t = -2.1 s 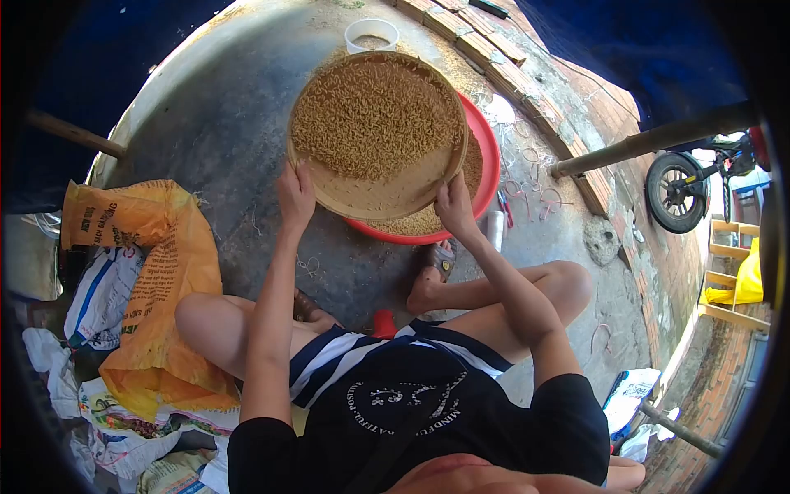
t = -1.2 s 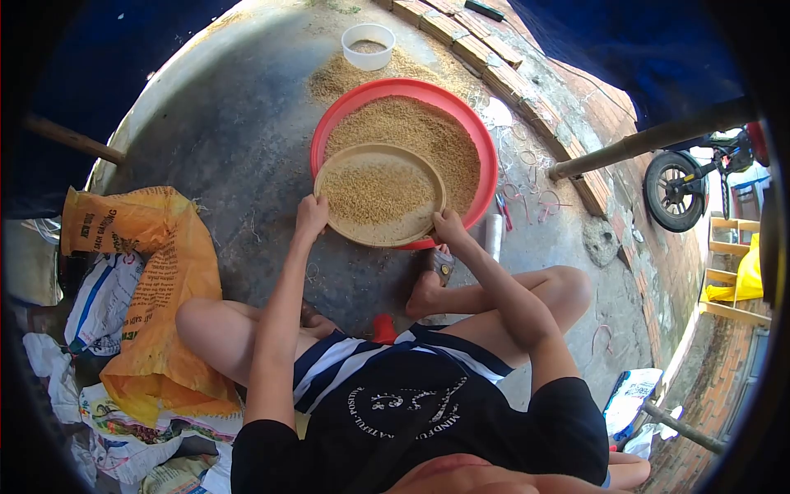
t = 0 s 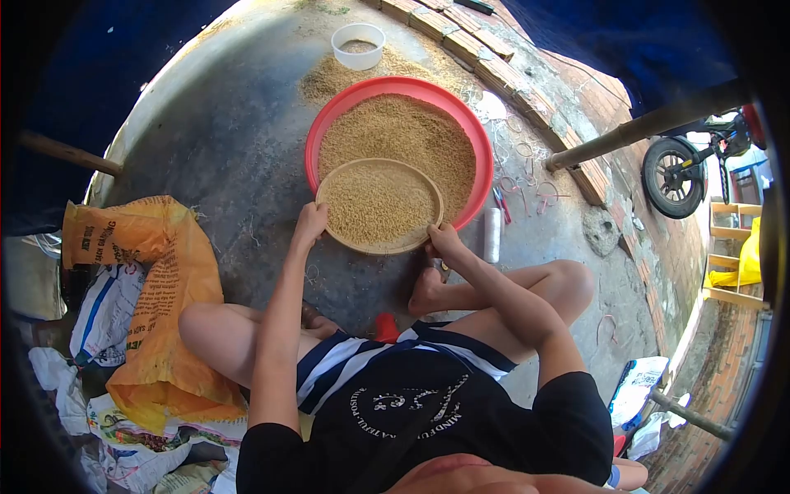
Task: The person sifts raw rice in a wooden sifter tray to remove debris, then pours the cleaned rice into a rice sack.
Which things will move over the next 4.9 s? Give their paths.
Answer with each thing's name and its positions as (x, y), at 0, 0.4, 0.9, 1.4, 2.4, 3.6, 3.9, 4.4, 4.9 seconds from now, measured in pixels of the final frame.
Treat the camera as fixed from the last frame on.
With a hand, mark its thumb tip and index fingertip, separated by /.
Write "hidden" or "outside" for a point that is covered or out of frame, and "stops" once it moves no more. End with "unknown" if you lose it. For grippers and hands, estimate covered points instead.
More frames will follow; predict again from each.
round woven sifter tray: (379, 206) (367, 185) (364, 180) (347, 166) (245, 153) (139, 356) (137, 299) (108, 293) (90, 268)
orange rice sack: (172, 326) (172, 326) (172, 326) (172, 326) (172, 326) (133, 303) (162, 320) (160, 289) (140, 289)
left hand: (323, 203)/(324, 215) (306, 193)/(311, 201) (302, 197)/(306, 202) (282, 198)/(286, 198) (128, 373)/(103, 327) (95, 257)/(86, 248) (123, 334)/(86, 308) (98, 319)/(98, 315) (87, 328)/(91, 323)
right hand: (429, 224)/(426, 233) (420, 207)/(422, 208) (424, 205)/(428, 203) (415, 199)/(419, 194) (307, 152)/(306, 157) (150, 302)/(157, 301) (157, 262)/(162, 263) (124, 277)/(133, 265) (116, 246)/(123, 238)

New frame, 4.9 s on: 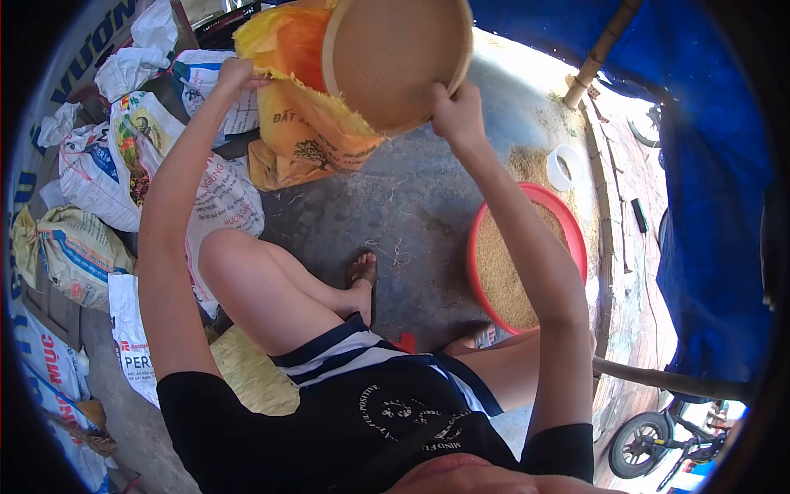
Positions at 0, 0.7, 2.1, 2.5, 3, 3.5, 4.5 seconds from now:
round woven sifter tray: (397, 57) (577, 187) (576, 230) (548, 258) (544, 273) (555, 277) (553, 277)
orange rice sack: (305, 109) (256, 127) (253, 133) stops
left hand: (254, 62)/(258, 64) (180, 80)/(168, 90) (479, 233)/(479, 203) stops
right hand: (434, 85)/(433, 88) (596, 213)/(589, 214) (589, 245)/(592, 237) (569, 272)/(565, 272) (558, 277)/(575, 274) (500, 288)/(502, 282) (544, 303)/(542, 302)

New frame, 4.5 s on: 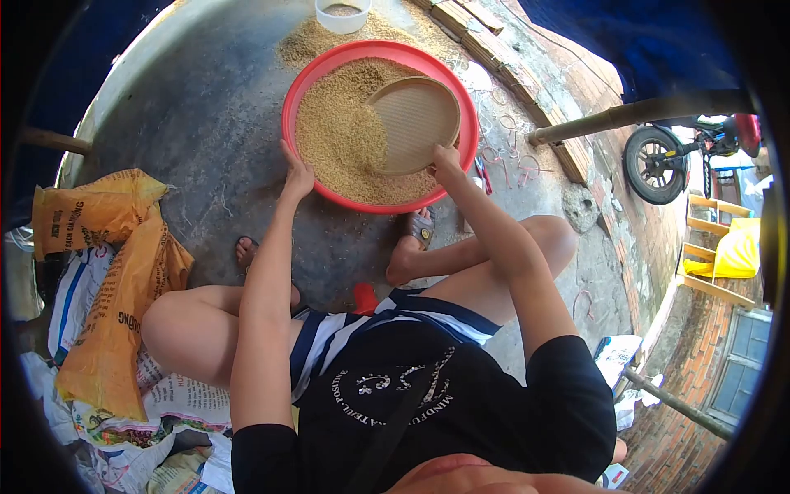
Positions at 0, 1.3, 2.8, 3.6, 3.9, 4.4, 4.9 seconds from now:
round woven sifter tray: (410, 125) (358, 128) (362, 120) (360, 89) (361, 140) (354, 140) (359, 100)
left hand: (307, 162)/(280, 142) (298, 142)/(304, 137) (293, 143)/(292, 140) (285, 129)/(285, 120) (298, 157)/(295, 157) (290, 152)/(289, 154) (287, 128)/(286, 123)
right hand: (434, 145)/(432, 145) (414, 145)/(411, 147) (420, 148)/(421, 154) (423, 137)/(419, 138) (412, 161)/(412, 165) (407, 155)/(405, 157) (421, 133)/(420, 132)

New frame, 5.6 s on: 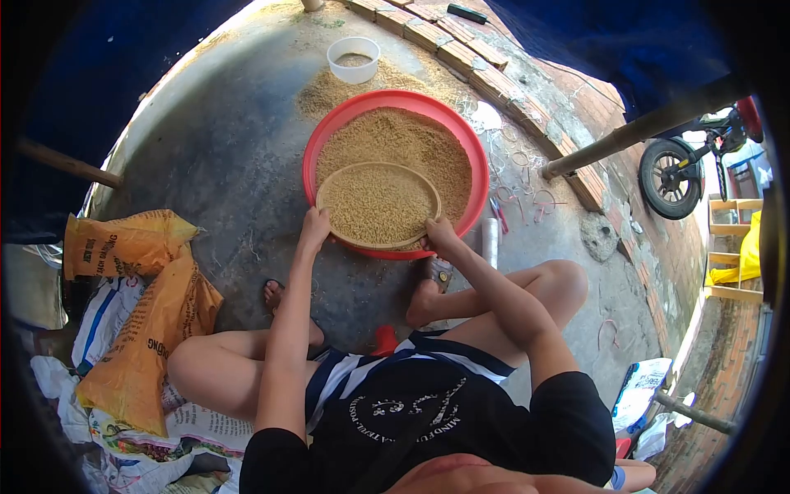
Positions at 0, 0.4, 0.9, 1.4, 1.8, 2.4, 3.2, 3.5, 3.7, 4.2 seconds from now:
round woven sifter tray: (378, 205) (363, 180) (369, 147) (364, 150) (372, 199) (372, 194) (369, 179) (369, 167) (376, 195) (362, 189)
left hand: (327, 208)/(330, 215) (309, 189)/(312, 197) (300, 180)/(303, 176) (296, 178)/(300, 175) (316, 206)/(317, 212) (314, 200)/(318, 206) (310, 194)/(311, 199) (304, 187)/(308, 184) (318, 203)/(321, 207) (303, 198)/(307, 194)
right hand: (426, 220)/(423, 224) (420, 198)/(415, 202) (428, 188)/(435, 187) (430, 187)/(434, 186) (419, 213)/(423, 215) (423, 207)/(424, 208) (424, 203)/(420, 206) (429, 190)/(431, 188) (424, 215)/(424, 218) (424, 197)/(422, 205)

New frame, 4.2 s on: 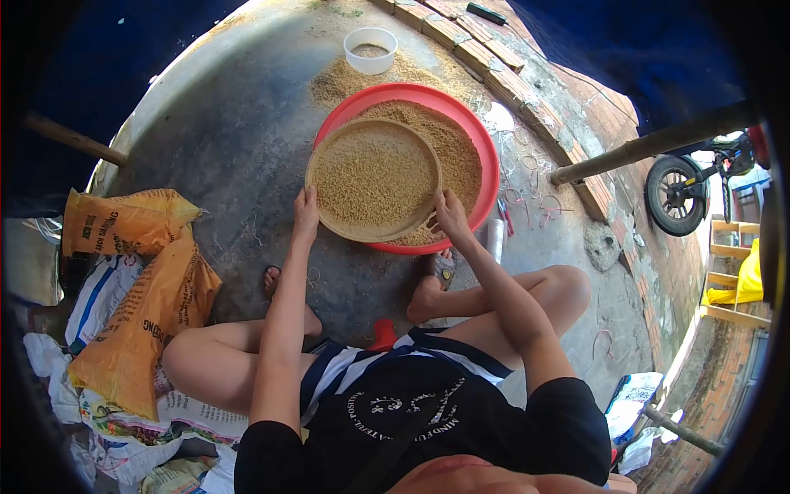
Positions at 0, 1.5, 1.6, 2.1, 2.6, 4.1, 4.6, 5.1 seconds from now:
round woven sifter tray: (373, 180) (374, 175) (372, 172) (382, 163) (385, 167) (377, 168) (380, 190) (382, 194)
left hand: (311, 186)/(316, 181) (314, 183)/(318, 177) (310, 183)/(315, 176) (316, 177)/(321, 171) (315, 171)/(321, 172) (306, 176)/(313, 175) (318, 193)/(325, 201) (318, 193)/(323, 200)
right hand: (435, 193)/(432, 201) (447, 186)/(458, 173) (435, 194)/(438, 191) (442, 186)/(446, 181) (443, 199)/(445, 194) (437, 197)/(437, 199) (432, 209)/(430, 216) (433, 210)/(432, 208)

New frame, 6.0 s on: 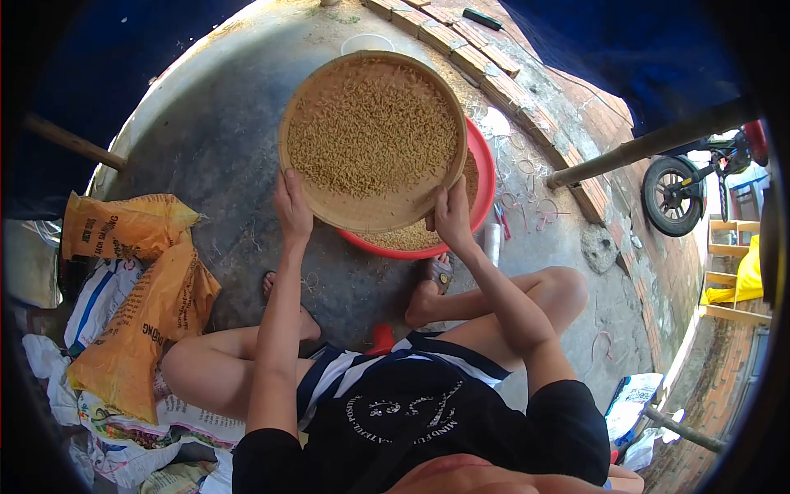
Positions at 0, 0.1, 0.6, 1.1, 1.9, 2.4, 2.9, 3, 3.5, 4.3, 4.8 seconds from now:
round woven sifter tray: (373, 142) (376, 165) (374, 141) (377, 179) (384, 167) (361, 195) (378, 158) (377, 141) (369, 167) (376, 168) (378, 140)
left hand: (292, 169)/(302, 161) (304, 179)/(311, 175) (291, 169)/(300, 159) (311, 187)/(318, 191) (315, 173)/(320, 179) (298, 193)/(310, 195) (306, 169)/(313, 167) (298, 164)/(307, 157) (303, 181)/(308, 186) (304, 179)/(311, 177) (294, 166)/(307, 164)
right hand: (439, 188)/(443, 187) (433, 195)/(436, 196) (441, 186)/(443, 184) (434, 205)/(434, 206) (437, 207)/(434, 207) (406, 215)/(404, 216) (438, 197)/(441, 196) (439, 191)/(442, 188) (433, 200)/(430, 197) (434, 197)/(435, 193) (442, 188)/(444, 182)

